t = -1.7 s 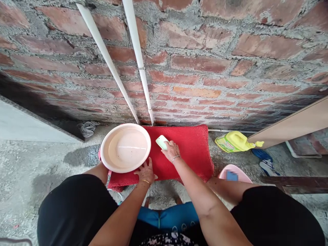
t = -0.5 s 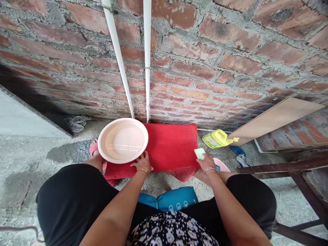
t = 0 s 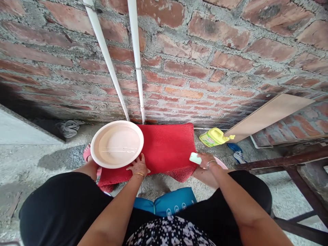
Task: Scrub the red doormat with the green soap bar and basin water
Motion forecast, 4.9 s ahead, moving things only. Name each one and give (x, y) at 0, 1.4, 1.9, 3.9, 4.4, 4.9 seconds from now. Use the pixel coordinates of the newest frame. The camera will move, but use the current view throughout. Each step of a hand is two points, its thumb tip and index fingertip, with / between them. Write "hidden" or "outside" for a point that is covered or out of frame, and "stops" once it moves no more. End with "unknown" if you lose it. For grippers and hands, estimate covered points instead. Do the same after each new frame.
light green soap bar: hidden (201, 156) (198, 162) (151, 174) (183, 166) (158, 161)

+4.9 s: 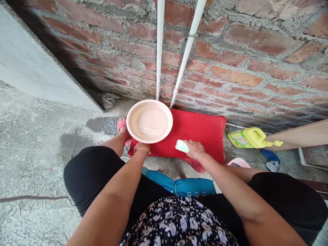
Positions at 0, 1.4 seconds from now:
light green soap bar: (182, 146) (170, 137)
right hand: (188, 153)/(184, 143) (175, 144)/(173, 134)

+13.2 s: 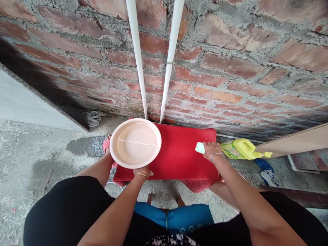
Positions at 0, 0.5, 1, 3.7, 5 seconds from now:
light green soap bar: (200, 148) (175, 137) (191, 136) (171, 155) (171, 173)
right hand: (204, 152)/(202, 144) (180, 143)/(178, 134) (194, 141)/(193, 133) (174, 163)/(173, 154) (177, 179)/(173, 167)

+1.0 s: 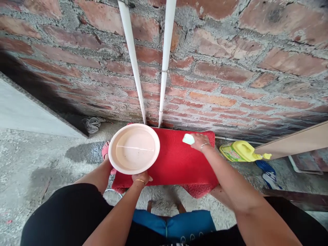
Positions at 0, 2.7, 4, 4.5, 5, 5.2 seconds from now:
light green soap bar: (189, 139) (170, 159) (170, 178) (172, 178) (187, 185) (202, 184)
right hand: (192, 145)/(191, 136) (173, 167)/(172, 158) (176, 184)/(172, 172) (175, 184)/(173, 174) (193, 190)/(188, 180) (206, 192)/(203, 181)

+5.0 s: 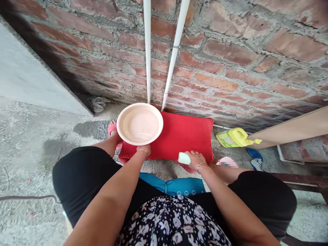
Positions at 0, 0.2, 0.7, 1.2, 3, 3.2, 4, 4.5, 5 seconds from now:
light green soap bar: (184, 159) (198, 158) (188, 162) (161, 143) (186, 165) (184, 162) (187, 142) (173, 136) (181, 130)
left hand: (153, 150)/(151, 145) (160, 153)/(160, 147) (188, 173)/(188, 154) (165, 148)/(156, 144) (185, 172)/(186, 163) (182, 170)/(181, 161) (159, 160)/(154, 149) stops
right hand: (190, 162)/(186, 155) (201, 164)/(199, 156) (191, 170)/(187, 157) (218, 169)/(211, 159) (186, 171)/(181, 156) unknown

